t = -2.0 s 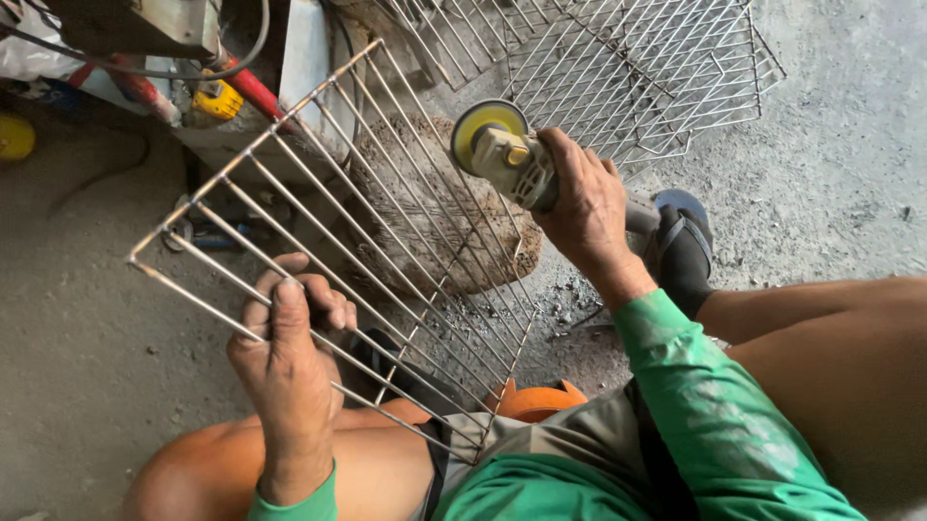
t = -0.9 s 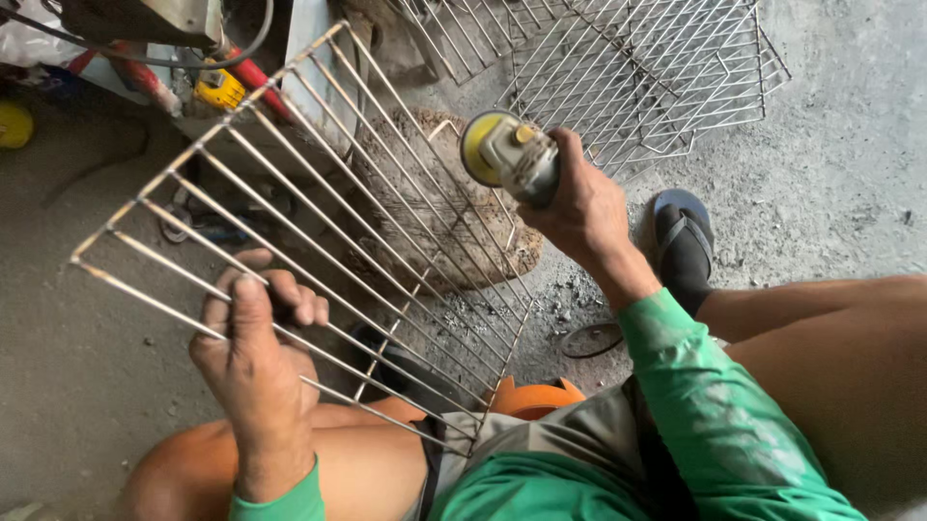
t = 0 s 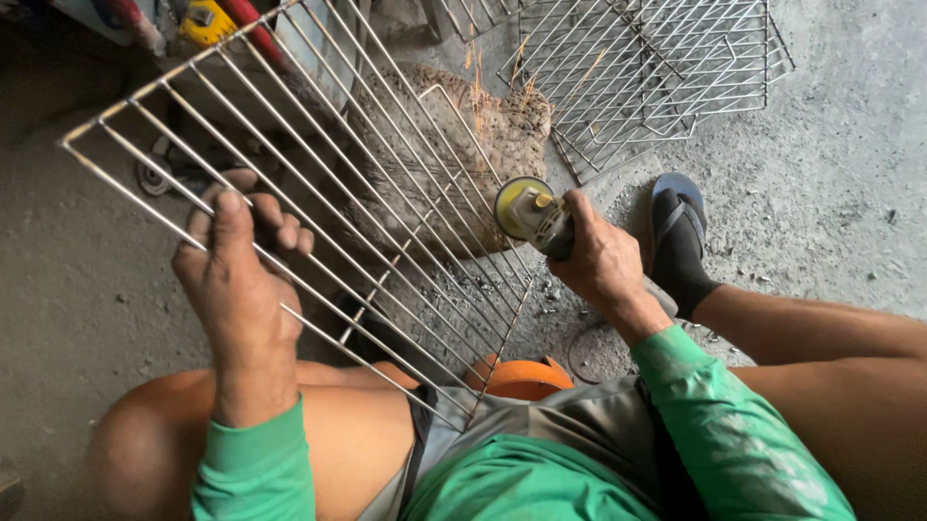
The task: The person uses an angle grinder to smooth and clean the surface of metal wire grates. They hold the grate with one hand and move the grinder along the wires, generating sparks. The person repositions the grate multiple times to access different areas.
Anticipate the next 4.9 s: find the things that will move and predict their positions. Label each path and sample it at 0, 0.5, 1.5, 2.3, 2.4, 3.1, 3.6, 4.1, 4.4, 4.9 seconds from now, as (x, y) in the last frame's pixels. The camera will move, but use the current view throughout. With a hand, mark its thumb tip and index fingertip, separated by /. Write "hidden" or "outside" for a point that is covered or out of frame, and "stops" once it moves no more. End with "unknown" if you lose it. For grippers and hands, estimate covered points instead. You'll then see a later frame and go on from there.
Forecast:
metal wire grate with handle: (336, 191) (356, 236) (359, 226) (347, 192) (346, 192) (360, 194) (321, 165) (311, 152) (322, 142) (322, 154)
angle grinder with yellow disc: (558, 232) (564, 232) (541, 229) (459, 284) (453, 293) (477, 296) (570, 204) (579, 202) (489, 250) (528, 193)
left hand: (226, 190)/(249, 181) (205, 161)/(227, 161) (217, 155)/(243, 152) (216, 147)/(250, 136) (219, 148)/(252, 135) (210, 143)/(261, 142) (111, 169)/(175, 154) (134, 179)/(193, 158) (152, 184)/(215, 158) (160, 206)/(230, 179)
right hand: (553, 254)/(566, 200) (561, 254)/(568, 198) (527, 264)/(555, 203) (455, 334)/(460, 240) (457, 343)/(457, 247) (471, 349)/(478, 245) (538, 255)/(596, 167) (541, 256)/(590, 176) (478, 296)/(505, 210) (503, 234)/(549, 168)

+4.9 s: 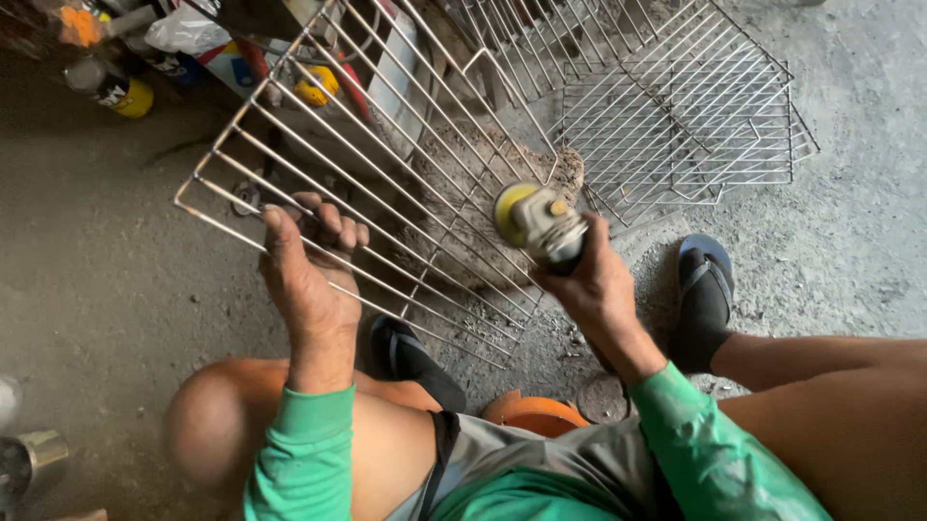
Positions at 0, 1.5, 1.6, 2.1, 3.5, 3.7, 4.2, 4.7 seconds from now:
metal wire grate with handle: (391, 188) (391, 183) (392, 181) (388, 179) (373, 151) (373, 156) (362, 159) (362, 158)
angle grinder with yellow disc: (558, 237) (629, 231) (633, 227) (620, 200) (614, 266) (607, 268) stops
left hand: (264, 217)/(314, 202) (276, 240)/(305, 236) (278, 242)/(308, 241) (286, 242)/(320, 249) (247, 241)/(279, 242) (252, 241)/(282, 242) (255, 249)/(281, 250) (252, 251)/(280, 248)
right hand: (533, 273)/(578, 217) (600, 230)/(622, 189) (606, 226)/(627, 185) (573, 242)/(642, 168) (585, 261)/(614, 232) (587, 256)/(599, 235) (583, 262)/(606, 238) (584, 248)/(607, 229)

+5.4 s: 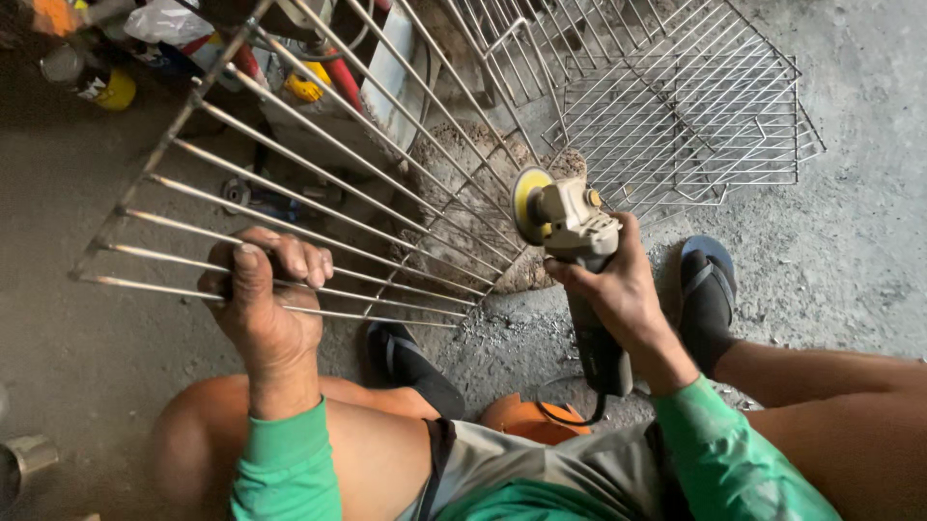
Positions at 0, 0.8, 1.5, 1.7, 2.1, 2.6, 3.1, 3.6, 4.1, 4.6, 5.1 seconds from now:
metal wire grate with handle: (340, 174) (350, 193) (352, 207) (356, 204) (375, 214) (364, 183) (361, 168) (427, 233) (448, 233) (479, 237) (448, 273)
angle grinder with yellow disc: (585, 253) (536, 279) (542, 283) (539, 274) (562, 262) (584, 263) (720, 282) (739, 284) (714, 232) (721, 269) (696, 291)
left hand: (243, 262)/(275, 256) (258, 291)/(292, 279) (268, 313)/(300, 297) (277, 316)/(305, 298) (289, 324)/(318, 305) (260, 298)/(298, 276) (110, 282)/(158, 254) (326, 296)/(339, 286) (471, 288)/(477, 302) (384, 199)/(366, 190) (378, 239)/(392, 230)
right hand: (551, 265)/(590, 221) (507, 292)/(536, 246) (511, 290)/(557, 239) (507, 284)/(550, 232) (531, 270)/(571, 234) (557, 272)/(599, 231) (695, 290)/(754, 251) (725, 294)/(775, 235) (687, 272)/(718, 220) (691, 275)/(749, 226) (685, 303)/(719, 228)

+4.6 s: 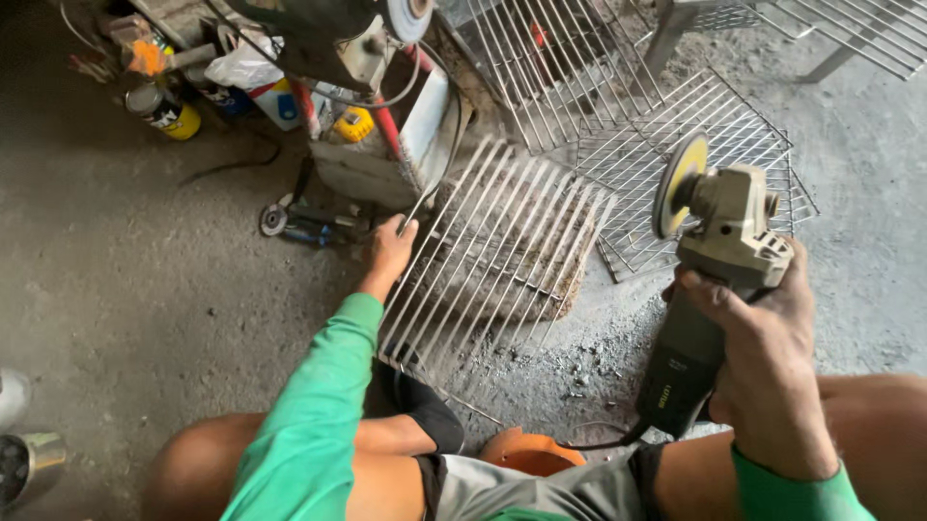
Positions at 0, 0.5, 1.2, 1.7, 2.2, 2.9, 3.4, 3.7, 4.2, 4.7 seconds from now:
metal wire grate with handle: (500, 260) (471, 276) (467, 261) (460, 248) (477, 249) (482, 272) (472, 270) (468, 258) stops
angle grinder with yellow disc: (717, 275) (693, 291) (658, 267) (567, 310) (554, 326) (567, 326) (583, 392) (570, 309) (524, 296) (527, 282)
left hand: (416, 218)/(401, 210) (413, 240)/(426, 234) (428, 185)/(410, 147) (431, 158)/(429, 132) (450, 159)/(432, 118) (470, 151)/(457, 133) (446, 159)/(433, 145) (417, 163)/(423, 150) (412, 184)/(414, 162) (418, 191)/(423, 168)
right hand: (689, 278)/(743, 240) (682, 297)/(715, 239) (617, 314)/(670, 227) (558, 366)/(583, 264) (558, 370)/(574, 280) (573, 370)/(589, 276) (600, 453)/(597, 337) (558, 361)/(592, 274) (517, 343)/(548, 257) (519, 321)/(560, 244)

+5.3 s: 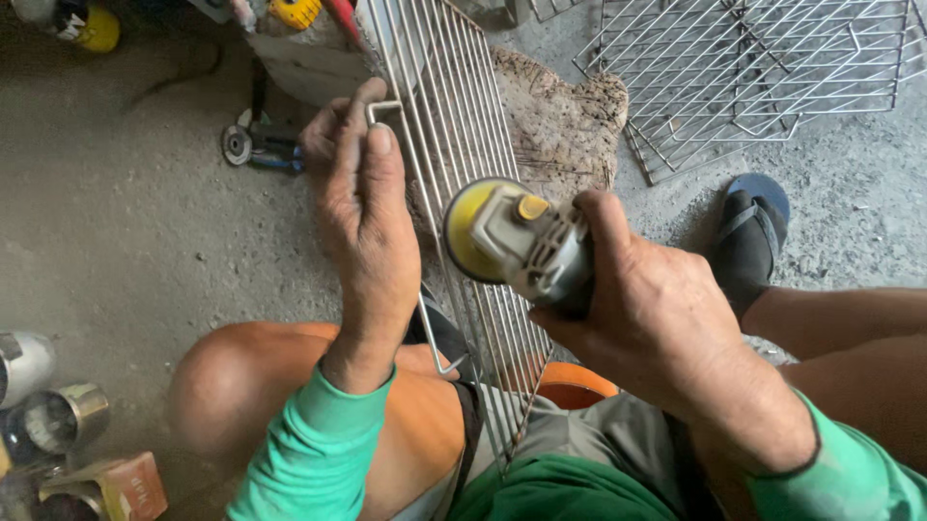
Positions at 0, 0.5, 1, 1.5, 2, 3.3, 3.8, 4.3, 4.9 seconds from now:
metal wire grate with handle: (463, 224) (463, 222) (468, 219) (474, 225) (476, 217) (478, 222) (481, 227) (476, 225) (481, 235)
angle grinder with yellow disc: (545, 253) (541, 268) (549, 277) (554, 258) (550, 245) (551, 239) (563, 250) (551, 257) (553, 271)
left hand: (378, 139)/(385, 98) (366, 146)/(369, 92) (365, 146)/(376, 95) (382, 155)/(385, 118) (388, 152)/(399, 120) (394, 160)/(411, 153) (386, 154)/(404, 144) (377, 153)/(399, 148) (379, 165)/(400, 156)
right hand: (544, 314)/(579, 197) (539, 322)/(580, 209) (550, 334)/(584, 221) (545, 315)/(596, 205) (542, 310)/(590, 193) (547, 290)/(593, 207) (547, 308)/(595, 217) (546, 317)/(586, 212) (548, 327)/(589, 222)

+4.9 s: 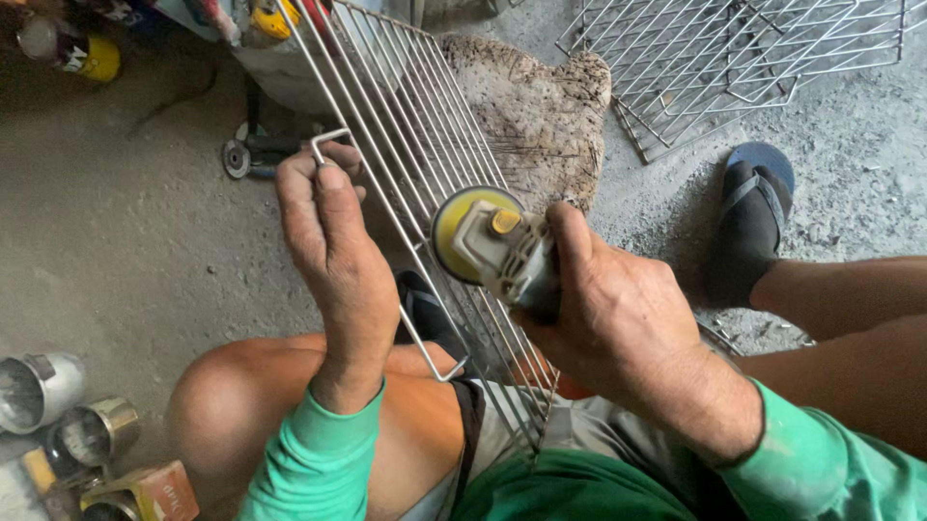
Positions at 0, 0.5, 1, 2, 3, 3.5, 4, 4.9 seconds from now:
angle grinder with yellow disc: (521, 260) (520, 225) (539, 256) (518, 226) (528, 225) (535, 236) (515, 231) (519, 213)
left hand: (328, 174)/(353, 162) (347, 168)/(358, 177) (338, 163)/(354, 175) (334, 166)/(361, 171) (320, 166)/(350, 174) (307, 170)/(337, 174) (316, 168)/(346, 175) (349, 189)/(373, 184)
right hand: (523, 317)/(552, 207) (534, 261)/(540, 158) (534, 312)/(564, 219) (516, 262)/(543, 191) (522, 281)/(556, 202) (519, 288)/(557, 218) (520, 271)/(546, 208) (528, 243)/(545, 188)

